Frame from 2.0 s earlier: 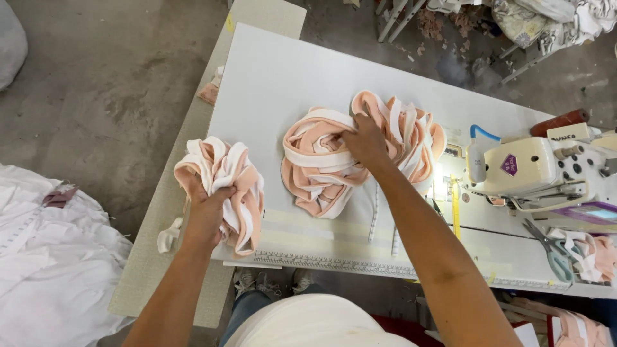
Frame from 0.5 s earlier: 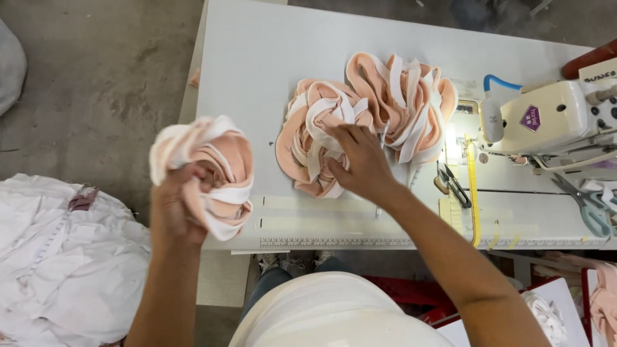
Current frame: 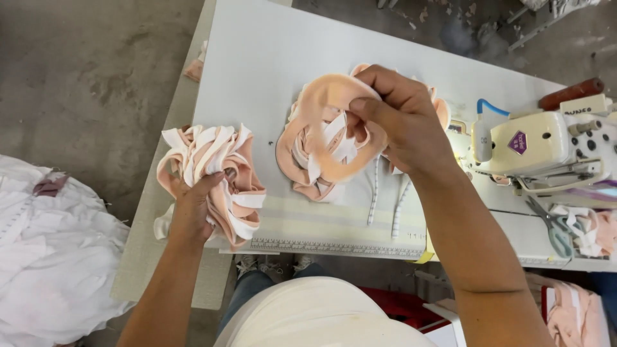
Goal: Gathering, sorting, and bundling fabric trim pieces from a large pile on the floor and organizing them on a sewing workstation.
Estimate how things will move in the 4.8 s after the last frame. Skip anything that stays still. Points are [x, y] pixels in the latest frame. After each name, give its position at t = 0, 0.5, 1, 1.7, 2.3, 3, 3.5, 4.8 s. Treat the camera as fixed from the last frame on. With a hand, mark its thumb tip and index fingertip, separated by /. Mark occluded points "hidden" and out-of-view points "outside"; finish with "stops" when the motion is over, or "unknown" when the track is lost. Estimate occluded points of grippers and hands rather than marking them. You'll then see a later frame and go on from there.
bunch of peach and white fabric loops: [214, 178] [211, 180] [212, 181] [236, 169] [257, 186] [246, 179] [208, 181] [235, 195]
left hand: [221, 174]/[189, 156] [219, 180]/[195, 157] [219, 179]/[196, 156] [248, 166]/[223, 136] [274, 204]/[239, 156] [235, 184]/[220, 144] [183, 177]/[195, 171] [217, 188]/[203, 171]
right hand: [354, 104]/[348, 108] [327, 151]/[319, 143] [335, 162]/[320, 146] [355, 121]/[349, 115] [249, 281]/[257, 159] [273, 205]/[273, 201] [332, 184]/[327, 170] unknown

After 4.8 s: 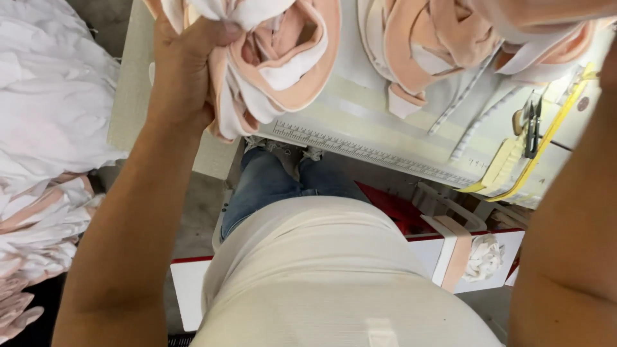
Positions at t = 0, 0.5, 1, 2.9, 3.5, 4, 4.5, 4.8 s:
bunch of peach and white fabric loops: [262, 53] [351, 82] [346, 100] outside [403, 34] [343, 61] [304, 178] [344, 74]
left hand: [235, 33]/outside [357, 66]/[335, 32] [300, 68]/[315, 82] outside [432, 72]/[403, 26] [308, 102]/[299, 91] [293, 132]/[264, 83] [252, 102]/[283, 70]

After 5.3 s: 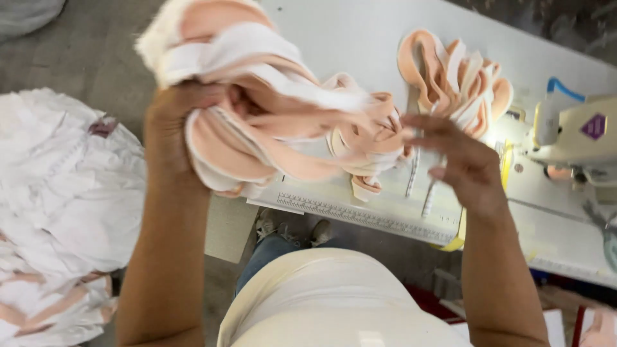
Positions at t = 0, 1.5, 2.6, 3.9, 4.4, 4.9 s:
bunch of peach and white fabric loops: [241, 96] [278, 118] [267, 119] hidden hidden [202, 130]
left hand: [220, 93]/[218, 75] [273, 136]/[254, 87] [265, 136]/[259, 88] unknown
right hand: [418, 165]/[406, 138] [390, 301]/[376, 291] [327, 246]/[309, 229] outside [371, 334]/[364, 328] [382, 317]/[379, 310]

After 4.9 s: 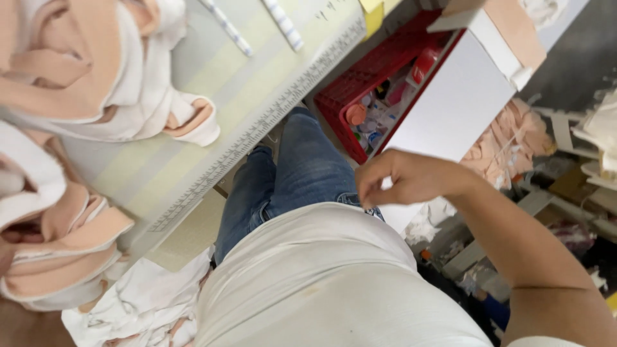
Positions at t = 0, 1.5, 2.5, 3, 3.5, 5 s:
bunch of peach and white fabric loops: [48, 222] outside hidden hidden outside outside
left hand: outside/[1, 219] [15, 241]/outside outside outside outside outside
right hand: [363, 207]/[354, 208] [156, 136]/[81, 84] outside unknown

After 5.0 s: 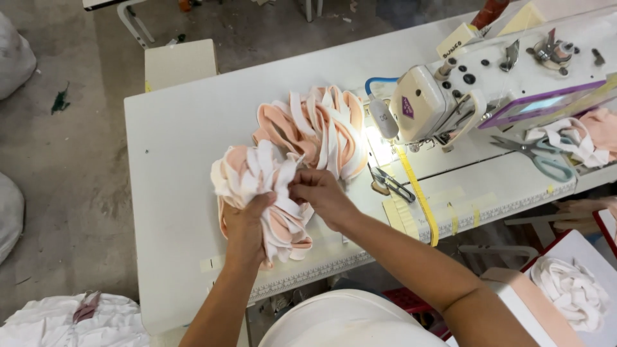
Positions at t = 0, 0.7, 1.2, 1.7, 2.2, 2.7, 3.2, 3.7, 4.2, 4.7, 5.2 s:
bunch of peach and white fabric loops: [260, 193] [253, 166] [245, 150] [152, 101] [164, 164] [147, 194] stops
strung bundle of peach and white fabric loops: [323, 127] [323, 127] [347, 149] [250, 79] [238, 125] [233, 127] stops
small pile of peach and white fabric loops: [294, 204] [294, 204] [294, 204] [294, 204] [294, 204] [288, 201] [284, 210] [142, 236] [168, 270] [150, 284] [158, 275]
single peach and white fabric loop: [301, 244] [301, 244] [301, 244] [301, 244] [301, 244] [301, 244] [313, 221] [317, 208] [268, 250] [249, 205] [256, 233]
striped fabric tie strip: hidden [349, 187] [367, 90] outside [289, 137] [299, 153] stops
left hand: [283, 190]/[249, 167] [281, 199]/[255, 167] [166, 77]/[211, 48] unknown
right hand: [286, 190]/[288, 189] [350, 195]/[352, 196] [387, 46]/[385, 56] outside [306, 138]/[298, 132] [308, 196]/[309, 181] [322, 191]/[305, 181] [320, 196]/[308, 181] [255, 246]/[251, 242] [230, 204]/[220, 196] [246, 227]/[250, 212]

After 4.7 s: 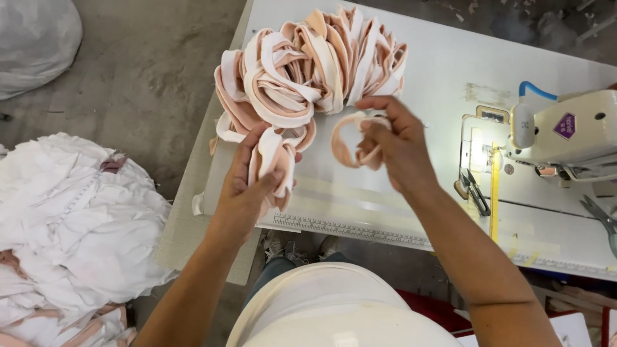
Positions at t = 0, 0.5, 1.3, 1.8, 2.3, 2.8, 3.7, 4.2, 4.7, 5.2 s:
bunch of peach and white fabric loops: [265, 85] [265, 85] [265, 85] [265, 85] [265, 85] [265, 85] [265, 85] [265, 85] [265, 85] [300, 94]
strung bundle of peach and white fabric loops: [355, 58] [355, 58] [355, 58] [355, 58] [355, 58] [355, 58] [355, 58] [355, 58] [355, 58] [370, 74]
small pile of peach and white fabric loops: [274, 164] [281, 159] [127, 168] [293, 193] [173, 196] [205, 177] [228, 173] [260, 175] [268, 161] [275, 140]
single peach and white fabric loop: [357, 141] [346, 171] [461, 131] [291, 163] hidden hidden hidden hidden hidden hidden
striped fabric tie strip: [408, 117] [408, 117] [408, 117] [408, 117] [408, 117] [408, 117] [408, 117] [408, 117] [392, 108] [391, 128]
left hand: [280, 171]/[268, 125] [270, 154]/[255, 113] [54, 132]/[61, 90] [296, 182]/[277, 106] [165, 175]/[147, 153] [207, 151]/[180, 134] [257, 147]/[244, 131] [277, 148]/[265, 118] [272, 149]/[290, 116] [268, 109]/[297, 73]
right hand: [360, 129]/[354, 117] [361, 159]/[371, 146] [460, 128]/[474, 93] [304, 160]/[274, 148] [289, 150]/[281, 136] [271, 170]/[267, 155] [273, 159]/[274, 158] [351, 126]/[350, 113] [391, 123]/[389, 124] [384, 135]/[397, 148]

